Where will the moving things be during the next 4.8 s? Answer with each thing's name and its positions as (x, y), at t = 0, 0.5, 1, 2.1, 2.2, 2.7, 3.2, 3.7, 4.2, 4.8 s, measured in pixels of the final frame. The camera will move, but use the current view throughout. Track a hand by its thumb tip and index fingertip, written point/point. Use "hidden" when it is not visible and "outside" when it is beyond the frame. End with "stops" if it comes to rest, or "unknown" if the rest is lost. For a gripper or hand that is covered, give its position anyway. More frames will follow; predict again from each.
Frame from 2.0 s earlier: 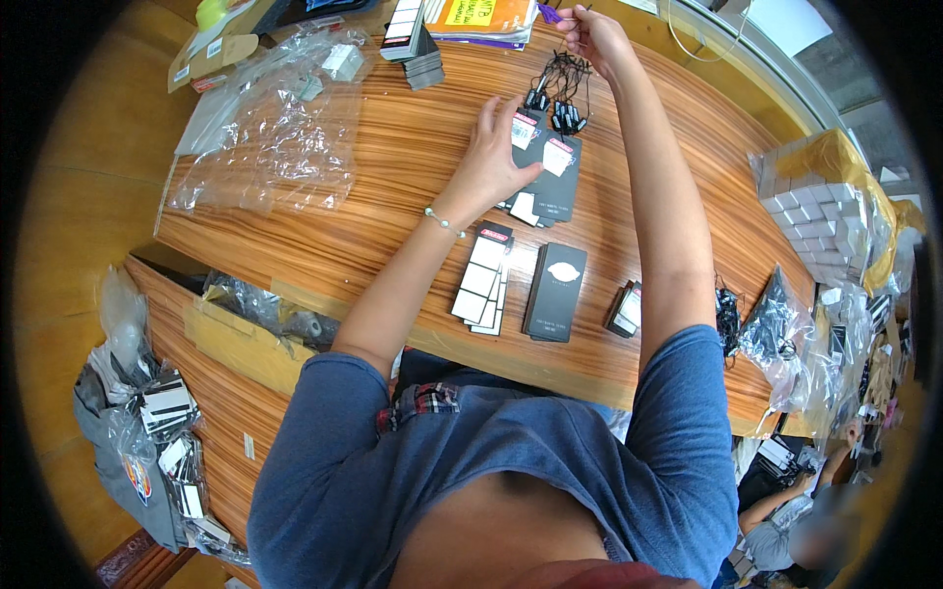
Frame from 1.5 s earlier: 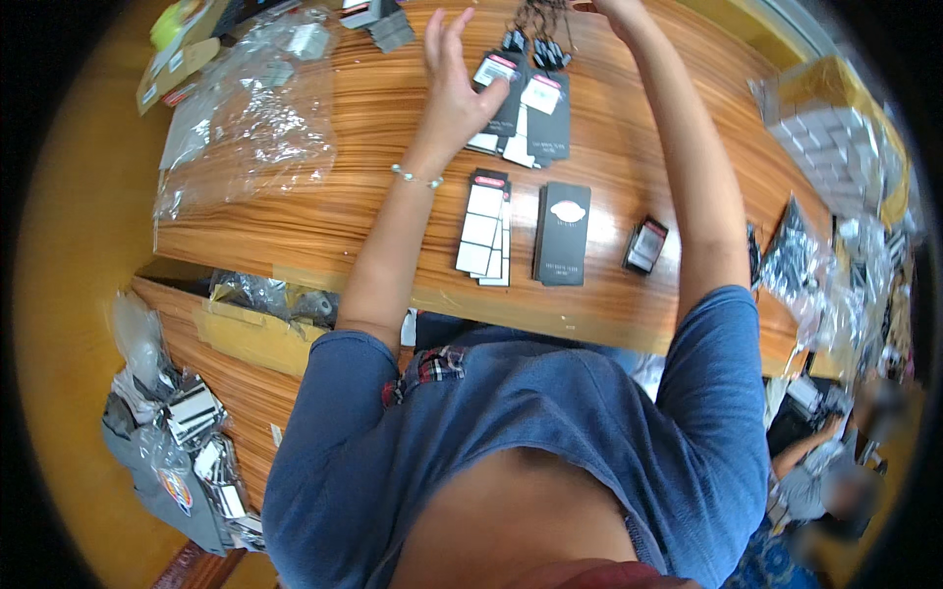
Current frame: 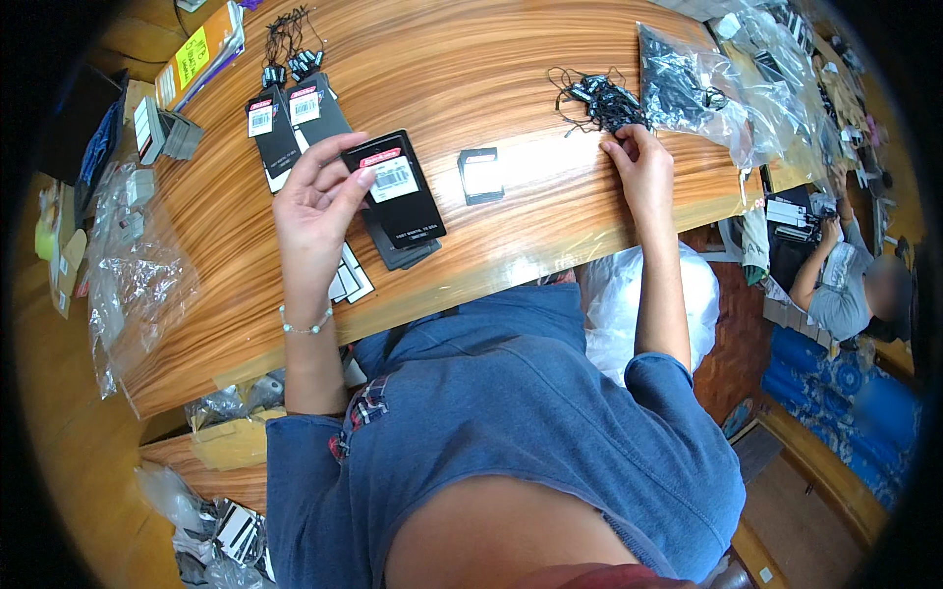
black hang tag with barcode label: (396, 188) (401, 186) (458, 107) (328, 68) (301, 46) (231, 38) (244, 45) (241, 25) (238, 20) (210, 34)
black string with plastic seal: hidden hidden outside outside outside (324, 45) (326, 52) (295, 85) (275, 67) (292, 17)
left hand: (368, 174)/(358, 138) (391, 160)/(395, 128) (469, 74)/(478, 56) (331, 40)/(333, 26) (303, 29)/(301, 13) (244, 26)/(227, 12) (253, 26)/(241, 13) (250, 28)/(248, 16) (251, 31)/(244, 20) (267, 38)/(270, 17)
right hand: (609, 144)/(623, 138) (648, 120)/(650, 123) outside outside outside (277, 3)/(288, 0) (275, 6)/(286, 4) (275, 6)/(273, 11) outside outside

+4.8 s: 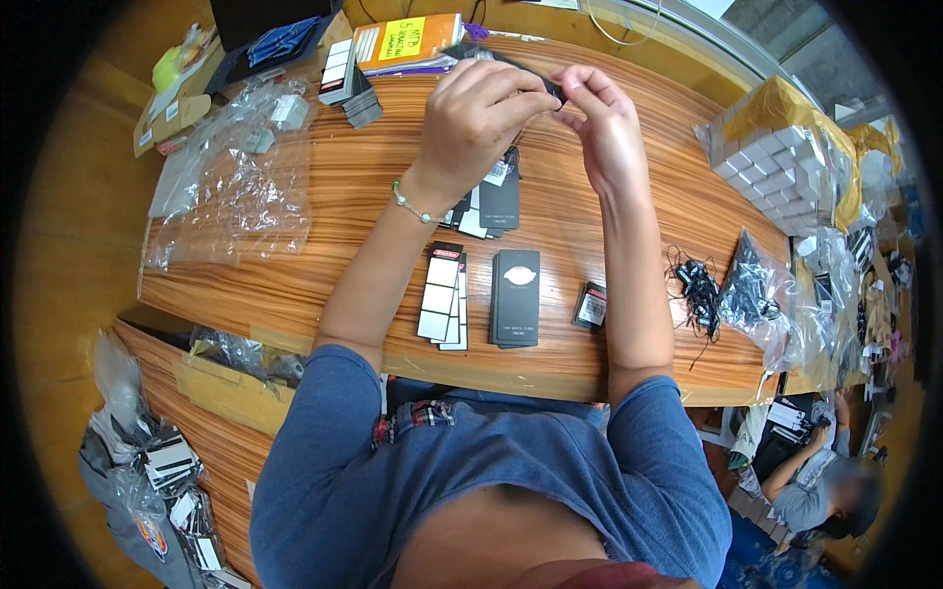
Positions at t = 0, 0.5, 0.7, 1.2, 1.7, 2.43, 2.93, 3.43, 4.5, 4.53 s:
black hang tag with barcode label: (508, 68) (607, 178) (611, 151) (587, 194) (559, 177) (528, 167) (552, 135) (574, 156) (557, 162) (554, 159)
white paneled tag with red header: (441, 292) (441, 292) (441, 292) (454, 232) (527, 134) (523, 102) (518, 102) (530, 119) (535, 172) (529, 171)
black string with plastic seal: (557, 106) (577, 144) (614, 116) (572, 176) (562, 130) (547, 154) (557, 123) (564, 121) (538, 90) (538, 90)
left hand: (531, 106)/(550, 96) (533, 157)/(537, 119) (461, 244)/(465, 201) (447, 200)/(450, 173) (536, 97)/(529, 78) (535, 104)/(532, 87) (523, 100)/(523, 89) (556, 124)/(541, 103) (529, 94)/(534, 74) (528, 94)/(534, 75)
right hand: (578, 74)/(566, 74) (677, 60)/(675, 40) (679, 63)/(678, 37) (622, 71)/(619, 58) (564, 90)/(569, 83) (552, 85)/(555, 68) (635, 63)/(621, 61) (670, 65)/(659, 62) (567, 100)/(571, 84) (566, 101)/(570, 84)

